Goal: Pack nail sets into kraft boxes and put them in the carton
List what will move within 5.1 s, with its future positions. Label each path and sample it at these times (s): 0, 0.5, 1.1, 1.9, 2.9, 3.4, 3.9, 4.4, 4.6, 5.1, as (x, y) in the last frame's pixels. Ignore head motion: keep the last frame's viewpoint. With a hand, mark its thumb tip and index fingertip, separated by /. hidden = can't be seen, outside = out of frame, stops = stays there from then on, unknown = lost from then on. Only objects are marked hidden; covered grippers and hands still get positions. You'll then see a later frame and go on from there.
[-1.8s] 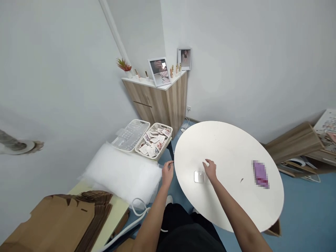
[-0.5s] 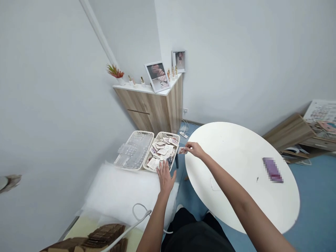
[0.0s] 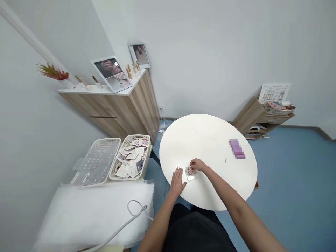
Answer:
clear plastic case: (191, 174) (198, 170) (201, 169) (200, 170) (205, 150) (206, 153) stops
press-on nail set card: (191, 170) (192, 173) (198, 170) hidden (204, 151) (206, 153) stops
long white foam sheet: (94, 213) (94, 213) (94, 213) (94, 213) (94, 213) (94, 213) (94, 213) (96, 224) (95, 221) (102, 217)
left hand: (185, 181)/(183, 169) (189, 179)/(190, 167) (196, 179)/(193, 166) (197, 184)/(198, 172) (205, 180)/(195, 163) (138, 212)/(140, 206) (110, 239)/(112, 226) (117, 240)/(124, 230) (125, 236)/(132, 224) (118, 238)/(113, 225)
right hand: (192, 167)/(191, 168) (206, 168)/(205, 167) (200, 172)/(197, 170) (204, 179)/(200, 171) (204, 154)/(202, 150) (165, 176)/(161, 173) (133, 208)/(128, 207) (135, 207)/(123, 210) (143, 200)/(134, 202) (141, 195)/(143, 197)

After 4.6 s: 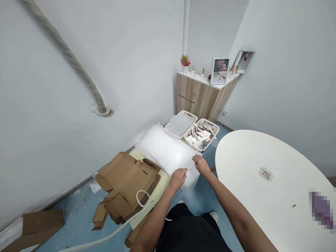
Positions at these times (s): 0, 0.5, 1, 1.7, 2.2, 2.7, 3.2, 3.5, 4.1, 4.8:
small white foam piece: hidden hidden hidden hidden (147, 144) (119, 125) (127, 134) (127, 134) hidden hidden
left hand: (185, 173)/(189, 170) (174, 171)/(174, 162) (178, 176)/(181, 175) (187, 172)/(187, 163) (138, 146)/(143, 140) (111, 138)/(111, 130) (141, 148)/(138, 141) (166, 167)/(169, 157) (182, 180)/(185, 174) (192, 188)/(188, 173)
right hand: (198, 163)/(191, 160) (202, 158)/(200, 161) (201, 154)/(197, 155) (193, 168)/(190, 169) (163, 142)/(160, 133) (169, 153)/(167, 147) (169, 164)/(168, 157) (173, 157)/(171, 159) (193, 168)/(192, 164) (203, 178)/(202, 173)

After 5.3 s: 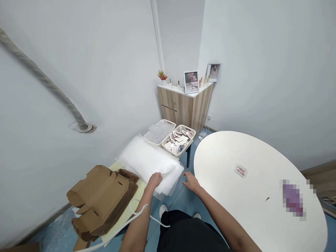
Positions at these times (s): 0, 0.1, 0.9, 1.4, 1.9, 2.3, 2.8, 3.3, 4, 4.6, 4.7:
clear plastic case: (241, 171) (241, 171) (241, 171) (241, 171) (241, 171) (241, 171) (242, 167) (258, 168) (243, 189) (246, 195) (246, 195)
press-on nail set card: (241, 171) (241, 171) (241, 171) (241, 171) (241, 171) (241, 171) (242, 167) (258, 169) (251, 182) (245, 196) (245, 196)
long white foam sheet: (150, 162) (151, 162) (188, 165) (227, 178) (244, 180) (246, 174) (261, 175) (261, 175) (261, 175) (273, 184) (274, 186)
left hand: (162, 178)/(162, 179) (162, 173)/(163, 175) (228, 185)/(226, 181) (215, 180)/(212, 170) (217, 169)/(223, 160) (226, 168)/(230, 159) (236, 203)/(226, 181) (242, 207)/(238, 181) (230, 208)/(235, 201) (230, 202)/(232, 205) (231, 202)/(232, 204)
right hand: (183, 182)/(182, 176) (182, 180)/(183, 175) (243, 182)/(243, 182) unknown

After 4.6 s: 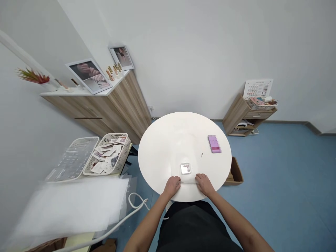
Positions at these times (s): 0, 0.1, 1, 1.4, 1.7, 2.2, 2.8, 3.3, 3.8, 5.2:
clear plastic case: (185, 168) (185, 168) (188, 170) (185, 171) (183, 173) (182, 172) (182, 171) (181, 169) (179, 164) (181, 164)
long white foam sheet: (185, 157) (185, 159) (188, 162) (187, 166) (184, 168) (180, 169) (182, 169) (179, 167) (179, 160) (180, 159)
left hand: (178, 183)/(181, 183) (178, 183)/(180, 183) (183, 179)/(186, 168) (183, 176)/(185, 170) (180, 177)/(180, 176) (173, 176)/(171, 171) (180, 177)/(182, 168) (178, 171)/(178, 171) (171, 167)/(170, 160) (175, 163)/(176, 157)
right hand: (199, 183)/(195, 180) (199, 182)/(196, 182) (193, 170)/(190, 164) (191, 172)/(187, 170) (187, 174)/(186, 171) (187, 172)/(187, 167) (188, 177)/(181, 168) (187, 171)/(185, 170) (187, 165)/(188, 163) (186, 162)/(184, 159)

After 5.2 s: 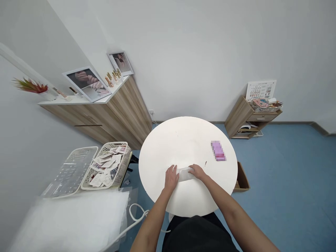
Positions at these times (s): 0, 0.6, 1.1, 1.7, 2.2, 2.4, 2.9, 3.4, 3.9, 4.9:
clear plastic case: (184, 174) (186, 175) (185, 180) (182, 176) (183, 175) (180, 176) (179, 178) (181, 177) (185, 176) (181, 165)
long white foam sheet: (184, 174) (186, 174) (184, 181) (182, 175) (183, 174) (180, 174) (179, 176) (179, 172) (182, 168) (181, 165)
left hand: (178, 173)/(179, 167) (182, 182)/(186, 171) (183, 181)/(184, 182) (186, 187)/(188, 176) (186, 190)/(187, 177) (185, 191)/(187, 178) (172, 185)/(168, 182) (177, 179)/(176, 181) (187, 181)/(189, 176) (180, 163)/(182, 162)
right hand: (189, 171)/(188, 168) (190, 182)/(187, 171) (192, 180)/(190, 178) (190, 171)/(191, 165) (193, 173)/(195, 170) (189, 178)/(187, 170) (189, 179)/(184, 173) (189, 177)/(185, 170) (189, 177)/(183, 173) (191, 171)/(186, 163)

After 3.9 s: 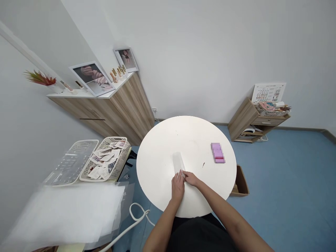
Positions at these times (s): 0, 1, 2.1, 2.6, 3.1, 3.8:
clear plastic case: (181, 176) (178, 164) stops
left hand: (182, 181)/(185, 176) (177, 162)/(179, 161) (104, 251)/(106, 245) outside outside outside
right hand: (185, 177)/(180, 172) (187, 171)/(183, 163) (152, 185)/(148, 183) outside outside outside

